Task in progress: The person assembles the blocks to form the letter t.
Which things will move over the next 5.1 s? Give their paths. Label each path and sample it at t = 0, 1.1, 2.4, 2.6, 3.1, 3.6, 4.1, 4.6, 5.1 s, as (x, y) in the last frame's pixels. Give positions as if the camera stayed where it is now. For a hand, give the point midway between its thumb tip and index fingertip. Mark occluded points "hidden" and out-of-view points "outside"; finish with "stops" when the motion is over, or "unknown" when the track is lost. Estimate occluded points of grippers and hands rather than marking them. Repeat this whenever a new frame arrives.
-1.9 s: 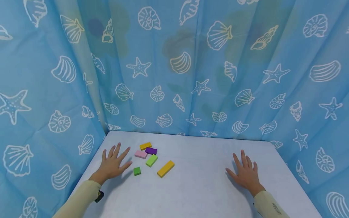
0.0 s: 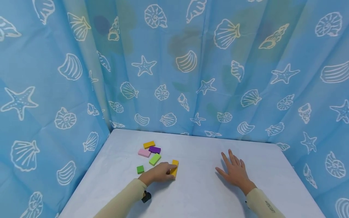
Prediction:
long yellow block: (174, 169) (181, 173) (166, 181) (166, 181) (166, 181) (169, 180) (181, 174) (187, 170) (187, 169)
lime green rectangular block: (155, 159) (155, 159) (155, 159) (154, 159) (157, 160) (177, 159) (196, 157) (199, 153) (193, 154)
left hand: (179, 170) (186, 174) (171, 182) (172, 181) (171, 181) (174, 180) (186, 175) (191, 171) (191, 171)
right hand: (220, 159) (200, 150) (159, 154) (157, 155) (160, 160) (179, 159) (198, 156) (202, 152) (196, 152)

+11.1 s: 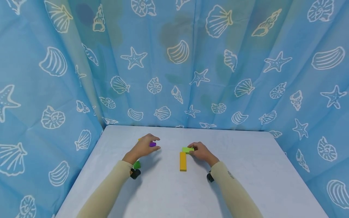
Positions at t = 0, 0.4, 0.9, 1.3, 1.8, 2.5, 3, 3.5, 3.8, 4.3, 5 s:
purple block: (152, 144) (151, 144) (150, 145) (150, 145) (155, 146) (162, 148) (167, 149) (171, 150) (173, 150) (175, 150) (176, 150)
left hand: (164, 143) (159, 142) (155, 143) (155, 144) (161, 145) (166, 146) (171, 145) (174, 146) (176, 147) (178, 146) (179, 147)

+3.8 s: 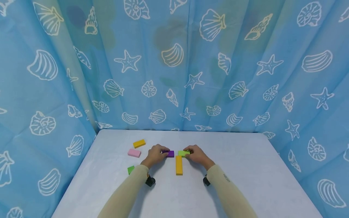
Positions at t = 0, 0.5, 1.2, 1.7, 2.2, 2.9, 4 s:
left hand: (172, 150) (174, 150) (175, 150) (176, 150) (176, 150) (173, 146) (148, 138)

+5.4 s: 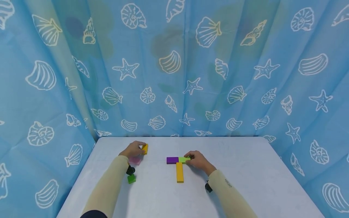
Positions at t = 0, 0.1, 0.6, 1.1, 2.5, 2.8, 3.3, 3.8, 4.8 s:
short yellow block: (145, 149) (145, 149) (147, 149) (155, 148) (172, 150) (175, 151) (177, 151) stops
left hand: (149, 147) (149, 147) (153, 146) (160, 146) (175, 148) (178, 148) (179, 149) stops

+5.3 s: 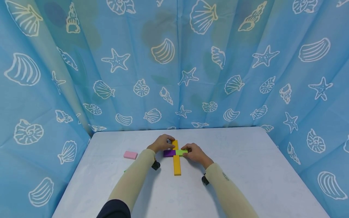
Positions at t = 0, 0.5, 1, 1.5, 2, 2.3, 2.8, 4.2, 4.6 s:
green square block: (127, 173) (127, 173) (127, 173) (127, 173) (127, 173) (127, 173) (128, 173) (137, 176) (143, 179)
left hand: (178, 142) (172, 139) (162, 137) (148, 146) (137, 162) (137, 169) (136, 170) (142, 173) (148, 175)

